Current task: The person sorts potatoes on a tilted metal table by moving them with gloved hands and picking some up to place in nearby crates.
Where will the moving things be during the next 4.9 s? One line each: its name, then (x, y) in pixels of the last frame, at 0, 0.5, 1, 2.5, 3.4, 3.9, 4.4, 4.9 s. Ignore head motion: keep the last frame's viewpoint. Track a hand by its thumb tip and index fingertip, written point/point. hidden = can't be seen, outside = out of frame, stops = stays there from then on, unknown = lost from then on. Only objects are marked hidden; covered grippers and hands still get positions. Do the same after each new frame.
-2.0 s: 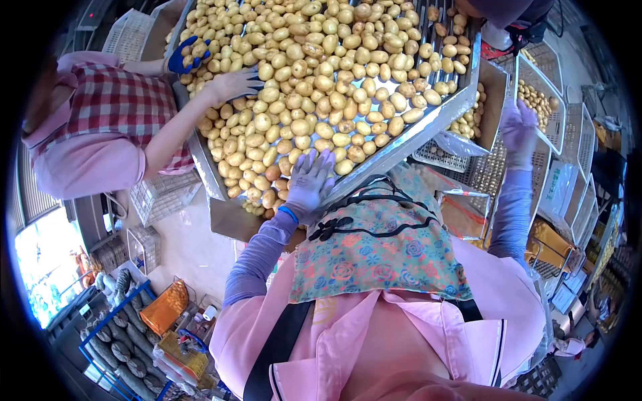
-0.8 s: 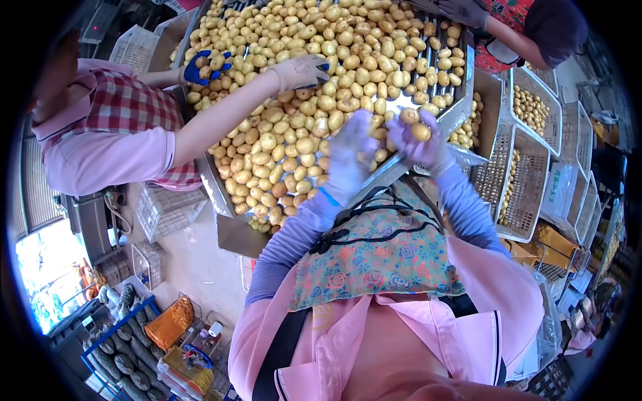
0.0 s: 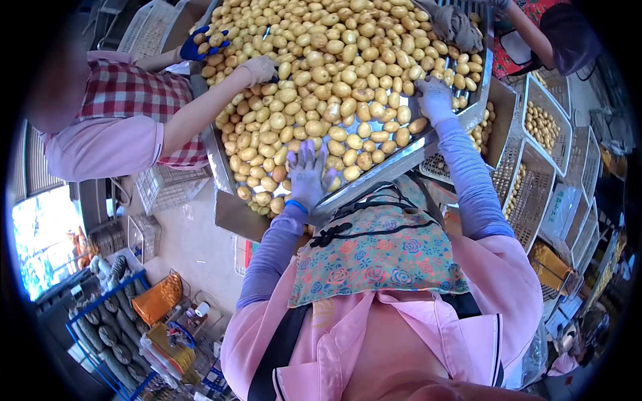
left hand: (328, 172)/(322, 149) (322, 161)/(299, 142) (297, 159)/(276, 143) (299, 174)/(289, 156) (307, 165)/(288, 143) (326, 187)/(321, 164) (306, 157)/(288, 137) (335, 150)/(333, 129)
right hand: (425, 91)/(423, 81) (458, 112)/(457, 101) (338, 192)/(321, 182) (333, 176)/(316, 157) (445, 182)/(438, 177) (367, 169)/(353, 146) (365, 109)/(361, 101) (389, 113)/(387, 105)

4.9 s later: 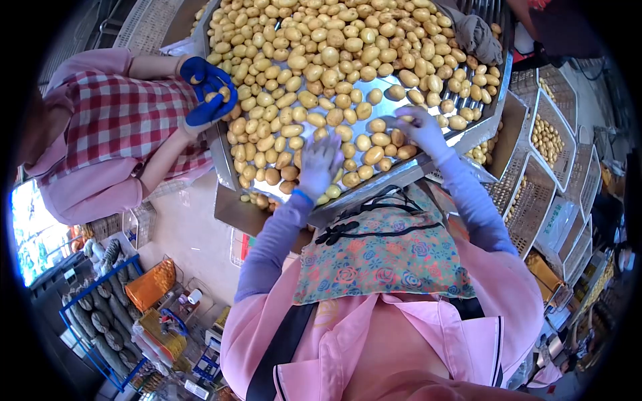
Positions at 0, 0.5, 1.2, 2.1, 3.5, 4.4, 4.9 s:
left hand: (341, 154)/(340, 133) (361, 97)/(354, 81) (340, 134)/(320, 115) (341, 137)/(317, 118) (371, 139)/(362, 111) (324, 117)/(301, 100) (293, 195)/(288, 175)
right hand: (399, 121)/(397, 112) (432, 142)/(419, 134) (433, 144)/(434, 119) (356, 102)/(358, 93) (427, 144)/(424, 117) (404, 84)/(407, 64) (372, 165)/(358, 137)

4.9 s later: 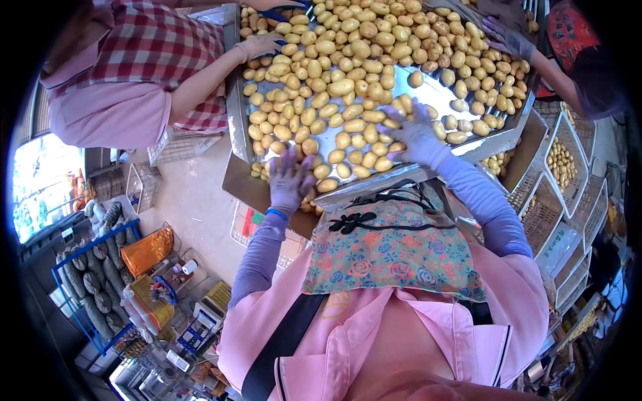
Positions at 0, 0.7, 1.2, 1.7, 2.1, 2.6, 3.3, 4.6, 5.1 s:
left hand: (309, 174)/(307, 153) (331, 174)/(328, 151) (325, 138)/(314, 113) (354, 160)/(344, 130) (349, 121)/(349, 103) (410, 160)/(417, 142) (344, 132)/(340, 109) (311, 141)/(293, 122) (367, 105)/(354, 82)
right hand: (394, 155)/(383, 126) (378, 163)/(359, 141) (378, 150)/(373, 149) (392, 112)/(385, 92) (368, 154)/(353, 141) (449, 161)/(442, 155) (382, 121)/(375, 106) (381, 126)/(376, 106) (426, 126)/(426, 116)

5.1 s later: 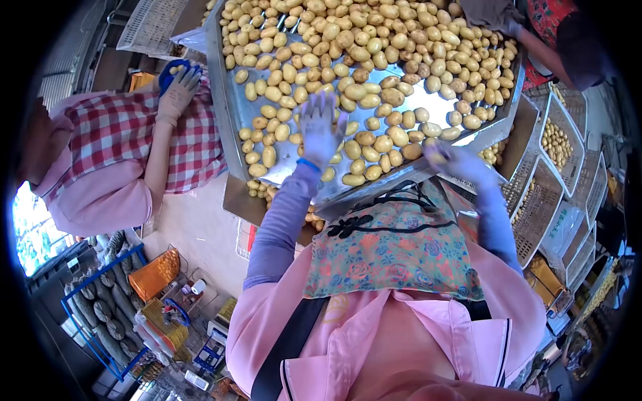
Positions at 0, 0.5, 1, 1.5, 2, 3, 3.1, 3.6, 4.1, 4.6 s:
handful of brownish potatoes: hidden hidden hidden hidden hidden (421, 133) (437, 144) (594, 175) hidden hidden
left hand: (351, 125)/(335, 101) (376, 171)/(371, 140) (324, 168)/(310, 144) (365, 184)/(362, 157) (350, 168)/(333, 143) (370, 110)/(362, 86) (396, 129)/(390, 100) (399, 119)/(412, 94) (440, 176)/(449, 146) (324, 148)/(300, 129)
right hand: (414, 142)/(413, 130) (434, 136)/(431, 118) (442, 123)/(447, 106) (418, 163)/(415, 133) (392, 100)/(396, 79) (401, 140)/(404, 120) (456, 128)/(432, 120) (597, 185)/(597, 171) (471, 156)/(448, 163) (465, 137)/(470, 117)

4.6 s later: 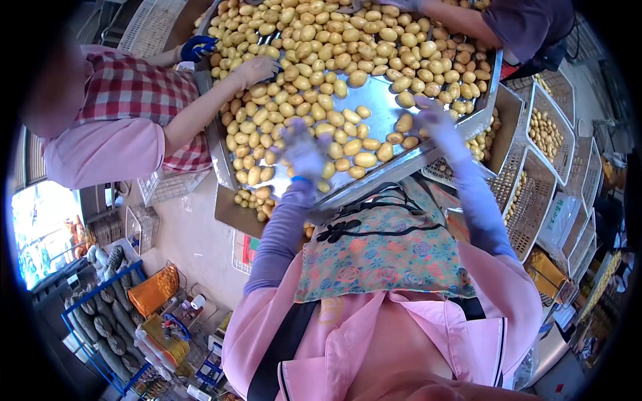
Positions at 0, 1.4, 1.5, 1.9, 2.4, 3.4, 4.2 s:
left hand: (310, 141)/(287, 124) (332, 166)/(324, 141) (309, 148)/(291, 127) (329, 172)/(325, 148) (351, 126)/(330, 106) (295, 178)/(280, 157) (283, 183)/(275, 165)
right hand: (438, 115)/(442, 97) (355, 152)/(352, 148) (357, 112)/(356, 110) (341, 101)/(337, 91) (442, 139)/(439, 127) (387, 91)/(387, 64) (362, 169)/(345, 134)

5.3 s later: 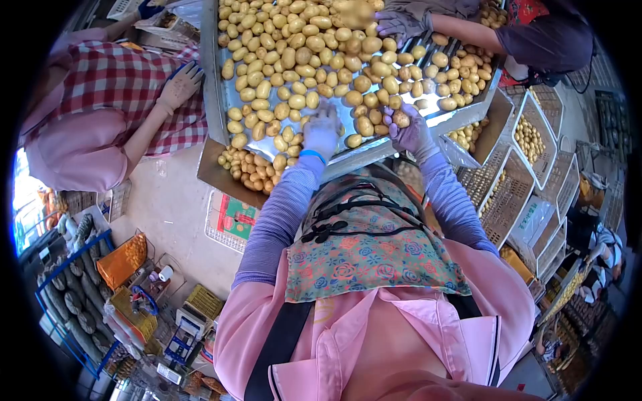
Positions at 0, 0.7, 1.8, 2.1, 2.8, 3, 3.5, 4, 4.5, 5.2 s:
plastic-lined white cardboard box: hidden hidden (327, 312) (344, 325) (346, 311) (332, 313) (257, 270) (248, 202) (240, 181) (236, 169)
handful of yellow potatoes: (400, 118) (426, 119) hidden hidden hidden hidden hidden hidden hidden hidden
left hand: (338, 122)/(331, 107) (366, 115)/(370, 97) (305, 235)/(295, 230) (344, 283)/(342, 287) (348, 272)/(351, 271) (326, 281)/(330, 281) (312, 236)/(311, 237) (319, 191)/(318, 192) (302, 189)/(298, 186) (341, 124)/(337, 104)
right hand: (404, 103)/(390, 101) (436, 104)/(421, 97) (279, 178)/(265, 178) (283, 166)/(275, 167) (283, 152)/(273, 155) (285, 157)/(274, 161) (281, 168)/(272, 170) (314, 152)/(300, 145) (352, 145)/(345, 133) (376, 116)/(373, 111)

